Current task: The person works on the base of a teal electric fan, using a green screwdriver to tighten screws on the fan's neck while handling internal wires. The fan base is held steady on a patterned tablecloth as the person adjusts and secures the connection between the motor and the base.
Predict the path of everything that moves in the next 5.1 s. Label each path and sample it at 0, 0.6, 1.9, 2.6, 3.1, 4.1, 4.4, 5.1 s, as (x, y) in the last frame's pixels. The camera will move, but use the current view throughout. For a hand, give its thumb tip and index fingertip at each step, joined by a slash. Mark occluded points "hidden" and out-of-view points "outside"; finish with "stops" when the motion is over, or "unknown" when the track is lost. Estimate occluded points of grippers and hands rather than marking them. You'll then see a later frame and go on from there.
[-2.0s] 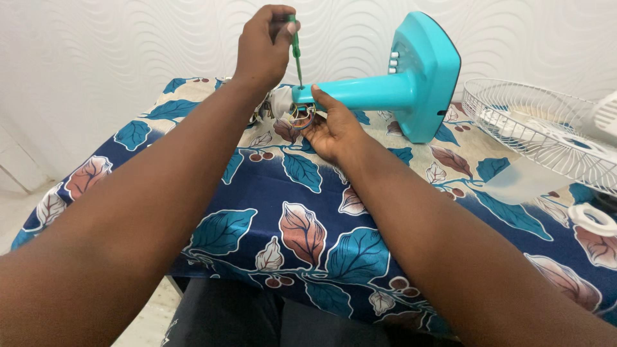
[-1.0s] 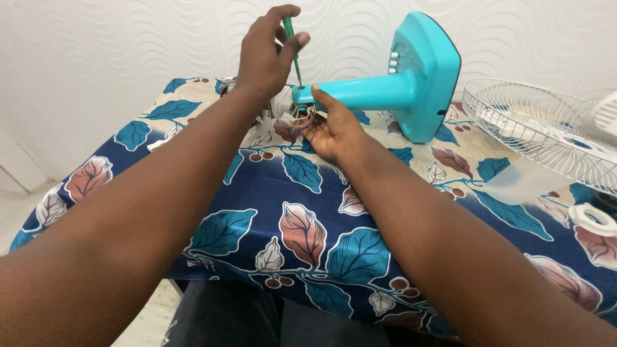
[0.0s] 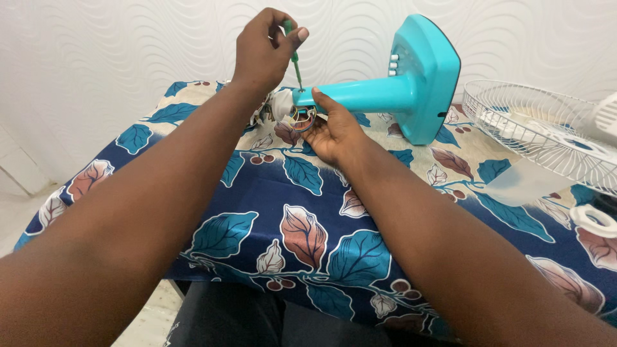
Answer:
green screwdriver: (294, 54) (290, 55) (285, 53) (293, 56) (287, 73) (286, 73) (293, 68) (288, 50)
left hand: (306, 33)/(291, 31) (290, 40)/outside (297, 35)/(276, 20) (301, 43)/(293, 20) (298, 69)/(283, 57) (297, 85)/(292, 78) (299, 76)/(299, 73) (284, 23)/(291, 7)

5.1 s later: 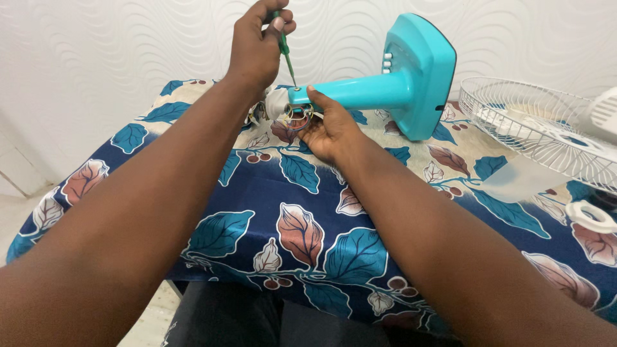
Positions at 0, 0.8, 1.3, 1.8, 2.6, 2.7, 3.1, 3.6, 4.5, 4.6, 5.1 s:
green screwdriver: (284, 48) (288, 49) (289, 50) (288, 50) (295, 67) (299, 71) (294, 67) (299, 79) (301, 78) (301, 78) (288, 67)
left hand: (280, 21)/(287, 5) (285, 24)/(295, 4) (305, 32)/(284, 17) (306, 36)/(286, 30) (299, 87)/(283, 85) (300, 87)/(285, 85) (301, 87)/(294, 79) (300, 90)/(284, 85) (300, 90)/(283, 90) (300, 89)/(285, 88) (299, 86)/(294, 79)

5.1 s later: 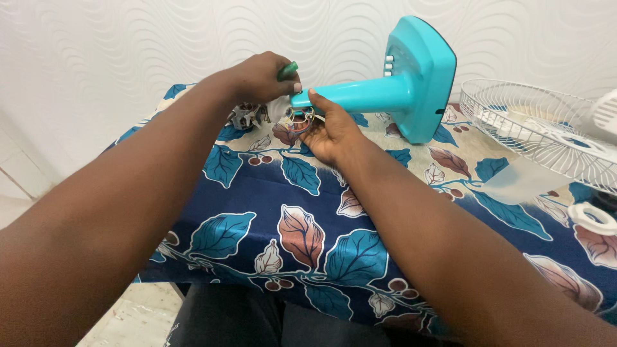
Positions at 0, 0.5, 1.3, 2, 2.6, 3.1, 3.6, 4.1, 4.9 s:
green screwdriver: (287, 70) (299, 81) (289, 72) (287, 71) (288, 73) (294, 78) (289, 68) (275, 44) (291, 108)
left hand: (298, 89)/(293, 82) (296, 95)/(284, 87) (294, 94)/(289, 87) (300, 93)/(295, 83) (300, 93)/(291, 83) (299, 92)/(285, 86) (302, 70)/(287, 81) (276, 20)/(277, 26) (298, 113)/(302, 98)
right hand: (312, 88)/(301, 102) (312, 90)/(299, 104) (312, 88)/(300, 101) (314, 89)/(300, 103) (315, 89)/(302, 104) (314, 89)/(316, 102) (314, 89)/(307, 105) (310, 89)/(302, 102) (311, 89)/(308, 100)

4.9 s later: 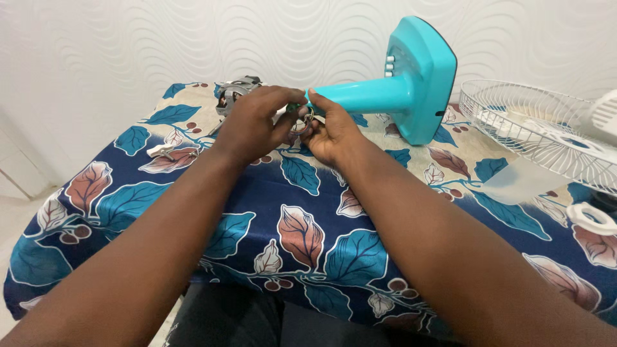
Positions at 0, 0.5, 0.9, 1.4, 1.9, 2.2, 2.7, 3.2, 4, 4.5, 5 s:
teal fan base with neck: (401, 91) (401, 90) (401, 90) (402, 91) (403, 91) (403, 91) (400, 91) (401, 91) (418, 83) (422, 59) (384, 65)
green screwdriver: (292, 108) (308, 124) (305, 126) (285, 84) (296, 76) (301, 79) (269, 98) (273, 93) (268, 111) stops
fan motor with white joint and wires: (238, 96) (238, 96) (238, 96) (238, 96) (238, 96) (238, 96) (238, 96) (257, 110) (243, 97) stops
left hand: (298, 113)/(303, 98) (309, 134)/(320, 113) (305, 134)/(313, 114) (287, 91)/(288, 82) (293, 95)/(291, 85) (296, 96)/(287, 86) (271, 112)/(261, 110) (278, 128)/(274, 96) (278, 117)/(274, 98) (278, 116)/(265, 84) (279, 116)/(265, 88)
right hand: (312, 90)/(308, 101) (312, 88)/(310, 101) (312, 90)/(307, 103) (313, 90)/(306, 103) (316, 90)/(304, 108) (316, 90)/(303, 106) (313, 90)/(306, 106) (318, 85)/(319, 102) (347, 70)/(350, 85) (333, 78)/(350, 73) (333, 105)/(344, 96)

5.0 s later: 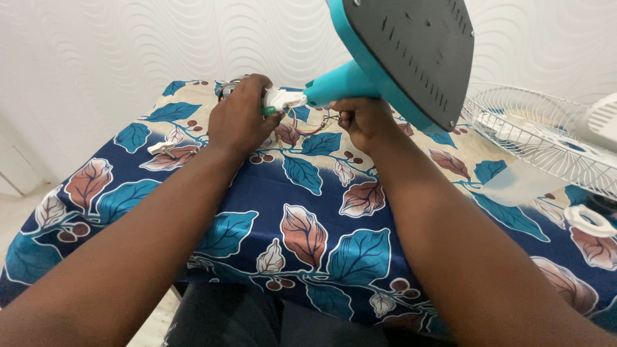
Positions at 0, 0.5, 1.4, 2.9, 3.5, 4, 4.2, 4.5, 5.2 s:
teal fan base with neck: (386, 66) (402, 67) (401, 68) (429, 69) (423, 63) (431, 77) (430, 77) (426, 90) (438, 94)
green screwdriver: (269, 111) (270, 111) (271, 114) (271, 116) (270, 110) (272, 112) (273, 113) (273, 116) (260, 102)
left hand: (280, 114)/(266, 86) (281, 120)/(266, 94) (286, 126)/(262, 87) (285, 119)/(270, 91) (285, 114)/(267, 100) (289, 117)/(270, 100) (287, 114)/(265, 99) (286, 119)/(264, 105) (267, 96)/(255, 69)
right hand: (334, 105)/(345, 96) (341, 103)/(354, 96) (338, 103)/(349, 97) (339, 105)/(348, 98) (344, 112)/(350, 104) (337, 123)/(337, 83) (335, 123)/(336, 83) (338, 107)/(335, 85) (354, 95)/(347, 77)

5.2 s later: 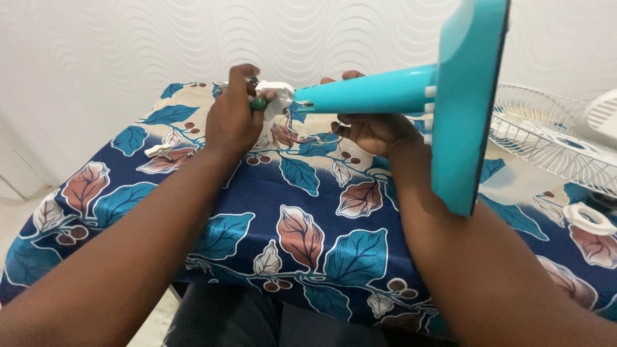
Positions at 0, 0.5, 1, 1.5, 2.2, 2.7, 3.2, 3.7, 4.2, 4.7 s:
teal fan base with neck: (436, 94) (421, 95) (399, 104) (357, 122) (329, 129) (397, 74) (410, 54) (427, 49) (403, 52) (424, 60)
green screwdriver: (258, 103) (279, 116) (273, 116) (272, 117) (276, 120) (280, 123) (279, 114) (284, 98) (289, 103) (273, 107)
fan motor with white joint and wires: (249, 93) (242, 93) (239, 92) (238, 92) (236, 95) (241, 92) (241, 90) (239, 96) stops
left hand: (265, 97)/(253, 70) (284, 136)/(285, 82) (274, 124)/(279, 94) (284, 125)/(282, 100) (286, 128)/(279, 115) (291, 133)/(282, 109) (292, 132)/(286, 96) (310, 112)/(295, 85) (319, 112)/(294, 110) (274, 118)/(270, 105)
right hand: (351, 96)/(345, 78) (357, 98)/(348, 79) (375, 90)/(360, 84) (389, 69)/(363, 74) (422, 49)/(365, 76) (455, 50)/(410, 47) (461, 58)/(433, 65) (451, 65)/(430, 56) (384, 67)/(366, 72) (373, 65)/(380, 71)

